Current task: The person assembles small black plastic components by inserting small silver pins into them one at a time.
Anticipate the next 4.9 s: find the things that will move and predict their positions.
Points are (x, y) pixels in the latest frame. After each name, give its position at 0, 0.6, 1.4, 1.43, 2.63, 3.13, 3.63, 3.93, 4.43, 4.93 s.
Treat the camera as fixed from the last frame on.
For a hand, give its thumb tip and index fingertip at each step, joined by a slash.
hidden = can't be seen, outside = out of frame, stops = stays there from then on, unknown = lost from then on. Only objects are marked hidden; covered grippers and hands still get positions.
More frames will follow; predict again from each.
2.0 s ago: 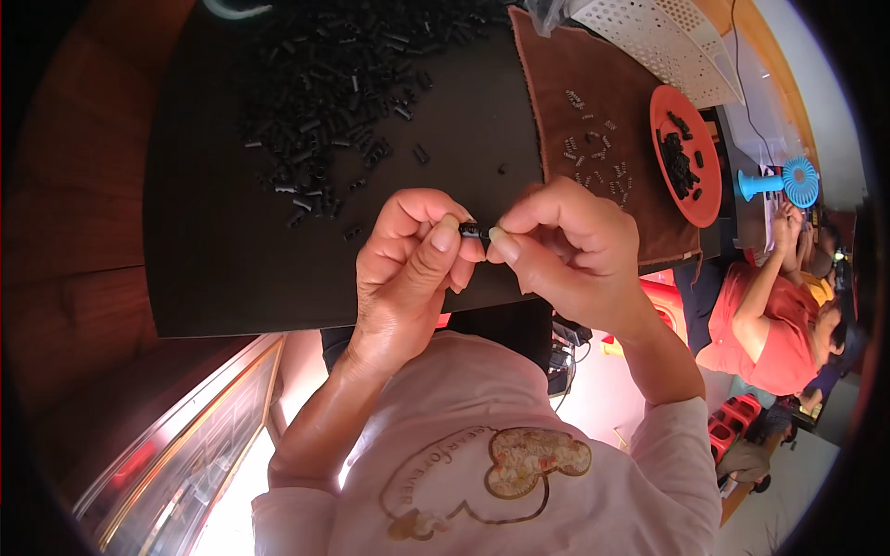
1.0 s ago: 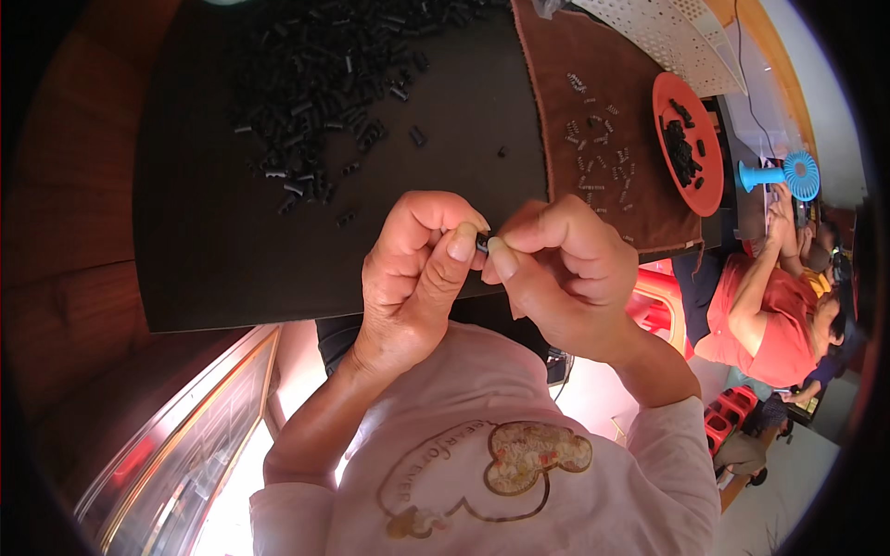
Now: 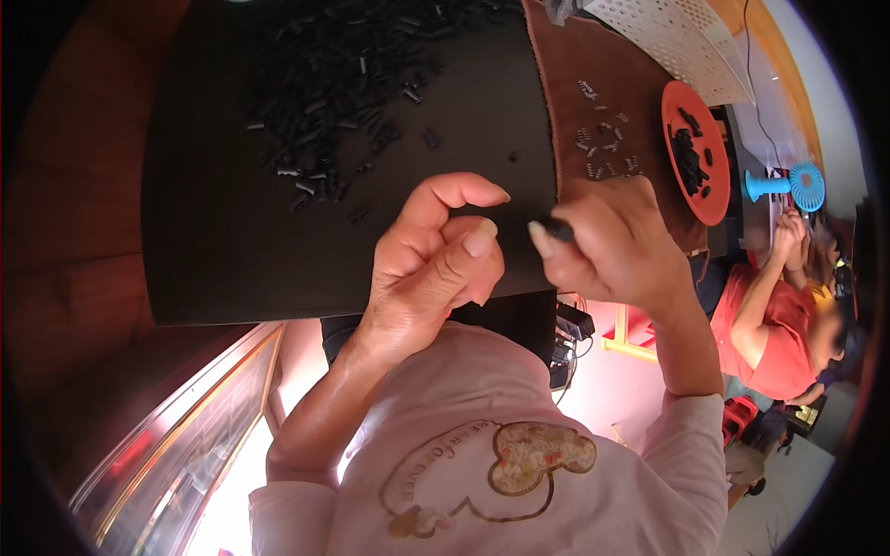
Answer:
small black plastic component: (555, 228) (531, 152) (518, 242) (516, 245) (524, 248) (528, 230) (603, 201) (710, 148) hidden hidden
left hand: (487, 231)/(499, 188) (521, 216)/(510, 149) (514, 266)/(514, 229) (515, 271)/(514, 234) (522, 267)/(524, 239) (521, 243)/(524, 211) (516, 245)/(512, 220) (514, 266)/(516, 255) (527, 259)/(527, 250) (513, 245)/(515, 236)
right hand: (527, 241)/(563, 224) (532, 170)/(567, 203) (548, 257)/(549, 248) (546, 263)/(549, 253) (539, 254)/(542, 257) (541, 244)/(545, 253) (622, 205)/(616, 210) (720, 154)/(713, 161) (500, 74)/(497, 61) (484, 117)/(488, 100)

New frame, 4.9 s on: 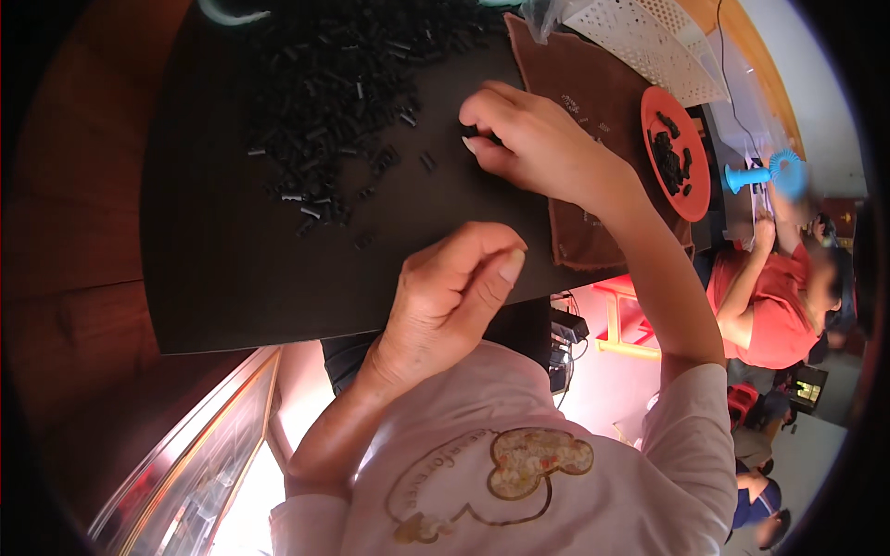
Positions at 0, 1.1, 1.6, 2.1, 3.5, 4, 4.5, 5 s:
small black plastic component: (470, 132) (493, 230) (494, 229) (498, 228) (447, 238) (464, 239) (487, 243) (493, 250)
small black plastic insert: (427, 161) (427, 161) (427, 161) (427, 161) (419, 163) (514, 239) (507, 247) (511, 253)
small silver spring pin: hidden (608, 128) (583, 111) (527, 225) hidden hidden hidden hidden
left hand: (515, 257)/(515, 249) (472, 207)/(488, 213) (474, 213)/(491, 211) (472, 205)/(493, 223) (417, 227)/(440, 227) (431, 219)/(454, 225) (460, 219)/(479, 224) unknown
right hand: (477, 138)/(481, 121) (628, 130)/(624, 127) (595, 115)/(598, 113) (546, 236)/(568, 235) (434, 168)/(452, 158) (518, 245)/(523, 230) (530, 250)/(530, 243) (531, 255)/(532, 255)

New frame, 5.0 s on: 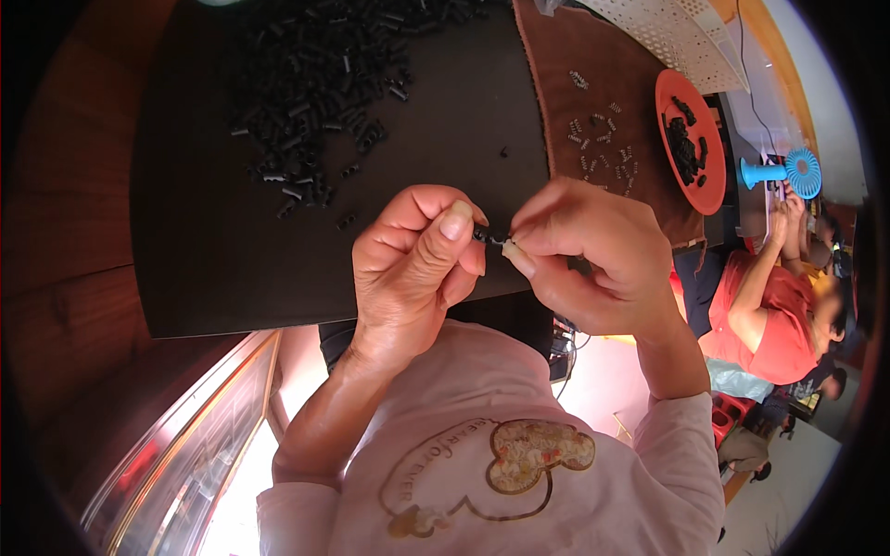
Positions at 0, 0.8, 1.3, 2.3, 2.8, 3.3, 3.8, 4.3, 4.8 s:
small black plastic component: (481, 238) (493, 251) (485, 255) (497, 271) (490, 284) (508, 281) (679, 150) hidden hidden
small black plastic insert: (501, 242) (505, 258) (499, 263) (508, 277) hidden hidden hidden hidden hidden
right hand: (526, 244)/(523, 245) (530, 263)/(529, 265) (528, 271)/(523, 273) (519, 279)/(529, 270) (492, 277)/(534, 251) (504, 278)/(548, 271) (665, 152)/(687, 171) (675, 89)/(683, 107) (677, 107)/(676, 113)

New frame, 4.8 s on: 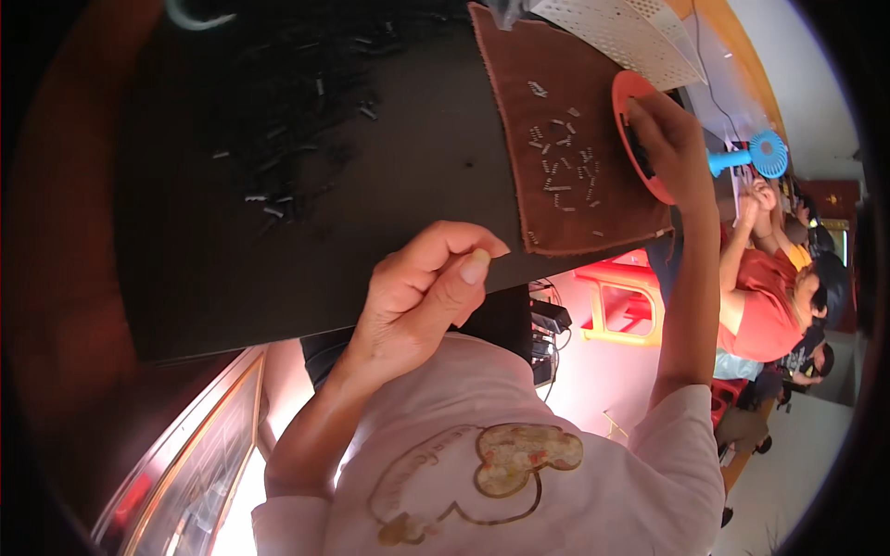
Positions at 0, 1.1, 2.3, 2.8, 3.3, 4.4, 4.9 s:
small black plastic component: hidden (461, 220) (437, 229) (440, 226) (425, 206) (422, 221) (409, 218)
small black plastic insert: hidden (459, 112) (459, 112) (459, 112) (459, 112) (459, 112) (450, 187)
small silver spring pin: hidden hidden (531, 90) (522, 90) (458, 187) hidden hidden
left hand: (479, 254)/(497, 253) (435, 209)/(446, 221) (405, 204)/(444, 223) (410, 202)/(446, 220) (391, 187)/(433, 206) (385, 202)/(421, 204) (371, 201)/(415, 208)
right hand: (633, 107)/(633, 112) (469, 234)/(464, 212) (552, 85)/(548, 79) (544, 84)/(544, 81) (487, 179)/(482, 171) (486, 116)/(490, 106) (469, 191)/(473, 178)

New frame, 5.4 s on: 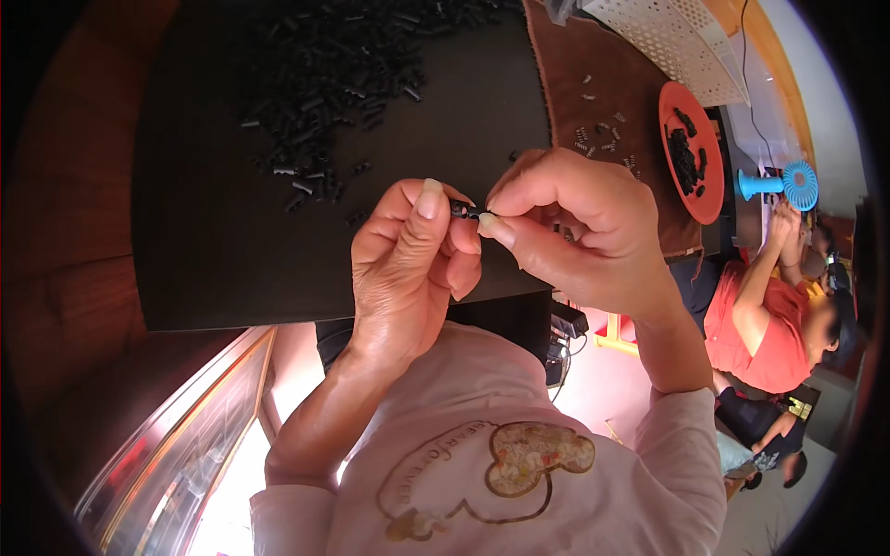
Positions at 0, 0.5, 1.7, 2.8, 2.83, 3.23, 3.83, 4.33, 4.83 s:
small black plastic component: (460, 210) (473, 226) (500, 290) (683, 140) (683, 140) hidden hidden hidden hidden
small black plastic insert: (480, 213) (485, 231) hidden hidden hidden hidden hidden hidden hidden
small black plastic component: hidden hidden hidden hidden hidden hidden (437, 232) (493, 248) (491, 238)
left hand: (415, 183)/(456, 204) (439, 207)/(468, 218) (494, 237)/(487, 280) (507, 245)/(502, 287) (514, 247)/(510, 286) (457, 285)/(459, 311) (397, 207)/(458, 226) (467, 224)/(505, 244) (461, 213)/(501, 237)
right hand: (501, 220)/(505, 215) (498, 236)/(517, 239) (494, 286)/(540, 260) (680, 143)/(678, 144) (666, 138)/(664, 137) (344, 148)/(370, 130) (454, 234)/(458, 226) (628, 139)/(622, 129) (604, 133)/(607, 127)

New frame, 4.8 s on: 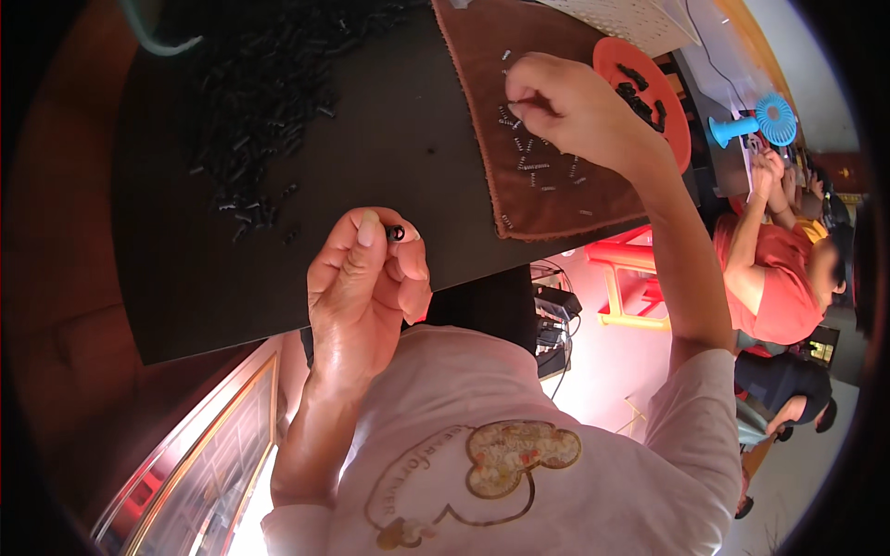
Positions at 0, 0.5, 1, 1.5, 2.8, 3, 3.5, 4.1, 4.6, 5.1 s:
small black plastic component: (395, 234) (383, 231) (372, 241) (315, 288) (408, 236) (411, 241) (441, 284) (480, 282) (646, 108) hidden
small black plastic insert: (291, 189) (291, 189) (291, 189) (293, 186) (418, 240) (419, 244) hidden hidden hidden hidden
small silver spring pin: (510, 106) (385, 224) (375, 243) hidden hidden hidden hidden hidden hidden hidden
left hand: (359, 216)/(408, 231) (345, 213)/(391, 230) (330, 224)/(384, 241) (273, 273)/(323, 291) (376, 218)/(407, 229) (386, 224)/(408, 235) (424, 239)/(426, 273) (465, 248)/(453, 298) (469, 246)/(471, 288) (411, 329)/(405, 343)
right hand: (524, 104)/(525, 97) (401, 220)/(409, 210) (386, 231)/(378, 228) (310, 186)/(301, 172) (433, 242)/(442, 241) (433, 248)/(437, 243) (429, 301)/(471, 254) (459, 286)/(509, 262) (647, 105)/(659, 123) (259, 229)/(261, 217)

